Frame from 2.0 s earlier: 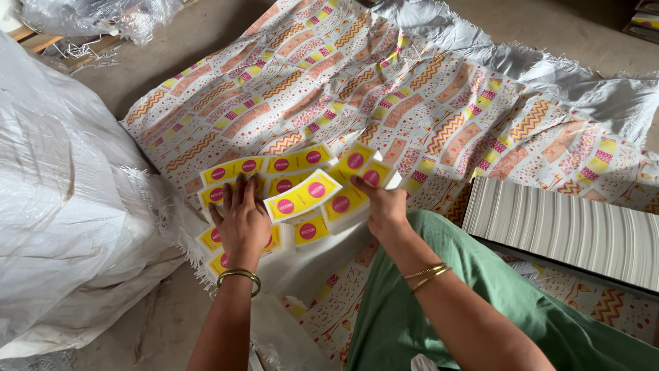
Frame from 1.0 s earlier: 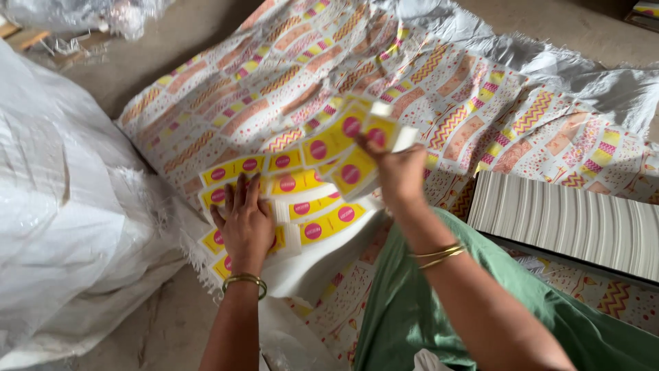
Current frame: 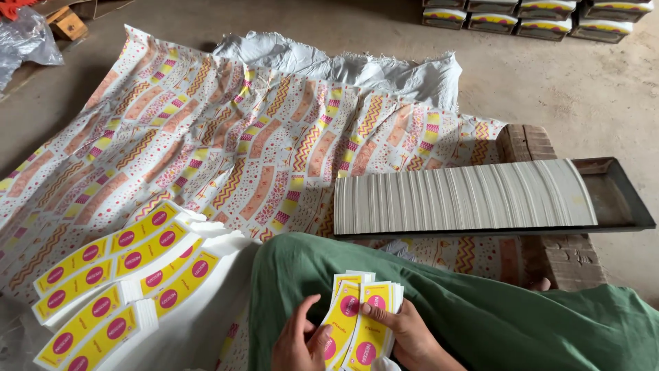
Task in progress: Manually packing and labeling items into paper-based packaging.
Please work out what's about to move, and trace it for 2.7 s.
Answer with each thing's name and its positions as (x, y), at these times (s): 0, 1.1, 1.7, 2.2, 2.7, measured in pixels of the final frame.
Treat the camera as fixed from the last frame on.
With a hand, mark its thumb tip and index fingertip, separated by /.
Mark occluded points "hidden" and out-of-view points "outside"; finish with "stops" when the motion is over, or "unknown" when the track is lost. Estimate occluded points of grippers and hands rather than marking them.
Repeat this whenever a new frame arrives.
stack of yellow printed paper blanks: (359, 323) (352, 324) (386, 300) (395, 290) (340, 282)
left hand: (328, 324)/(312, 292) (344, 309)/(335, 296) (375, 283)/(367, 275) (380, 278)/(371, 267) (330, 254)/(336, 255)
right hand: (364, 306)/(358, 299) (378, 298)/(368, 299) (402, 274)/(392, 271) (413, 268)/(409, 265) (415, 265)/(409, 280)

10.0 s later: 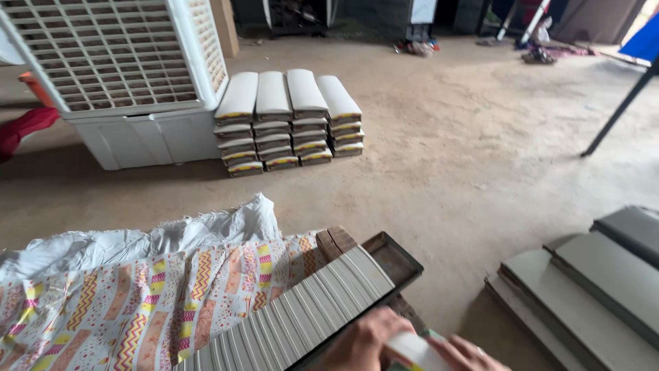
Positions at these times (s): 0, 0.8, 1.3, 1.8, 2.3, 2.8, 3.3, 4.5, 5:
stack of yellow printed paper blanks: (414, 352) (377, 255) (382, 256) (387, 254) (387, 261) (387, 260) (386, 259) (392, 264) hidden
left hand: (400, 349)/(410, 332) outside/(265, 349) (377, 308)/(372, 286) (399, 279)/(378, 248) (399, 271)/(374, 240) (383, 263)/(368, 238) (383, 260)/(366, 237) outside outside
right hand: outside/(427, 330) (380, 259)/(383, 257) (385, 251)/(380, 243) (383, 246)/(381, 241) (386, 254)/(377, 245) (395, 257)/(378, 246) (396, 257)/(376, 242) (395, 252)/(389, 250) (384, 276)/(373, 272)

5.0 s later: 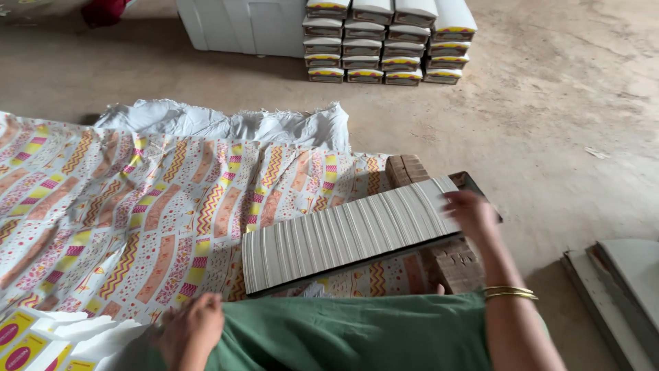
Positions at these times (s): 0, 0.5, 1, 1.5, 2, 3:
stack of yellow printed paper blanks: hidden hidden outside outside (6, 355) outside
left hand: (217, 296)/(213, 295) (281, 305)/(276, 300) (81, 351)/(68, 344) outside outside/(33, 305) outside
right hand: (451, 209)/(441, 202) (338, 311)/(347, 311) (348, 296)/(347, 298) (340, 296)/(336, 295) (100, 322)/(101, 310) (32, 307)/(35, 321)

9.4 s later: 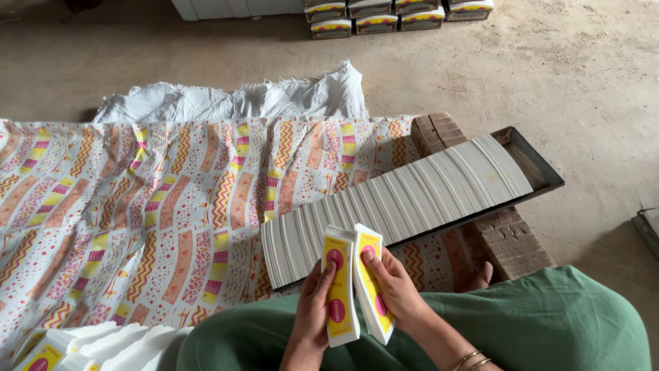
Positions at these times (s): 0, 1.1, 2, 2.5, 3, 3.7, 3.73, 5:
stack of yellow printed paper blanks: (355, 284) (373, 272) (368, 314) (497, 352) (593, 351) (597, 339) (600, 340) (618, 358)
left hand: (328, 265)/(342, 257) (371, 278)/(350, 237) (377, 329)/(354, 300) outside/(473, 344) outside/(611, 306) (656, 361)/(629, 292) (657, 354)/(621, 291) (560, 333)/(582, 311)
right hand: (369, 251)/(357, 256) (380, 256)/(356, 261) (635, 275)/(621, 270) outside outside/(610, 314) (597, 366)/(601, 318) (600, 369)/(605, 319) outside/(642, 344)

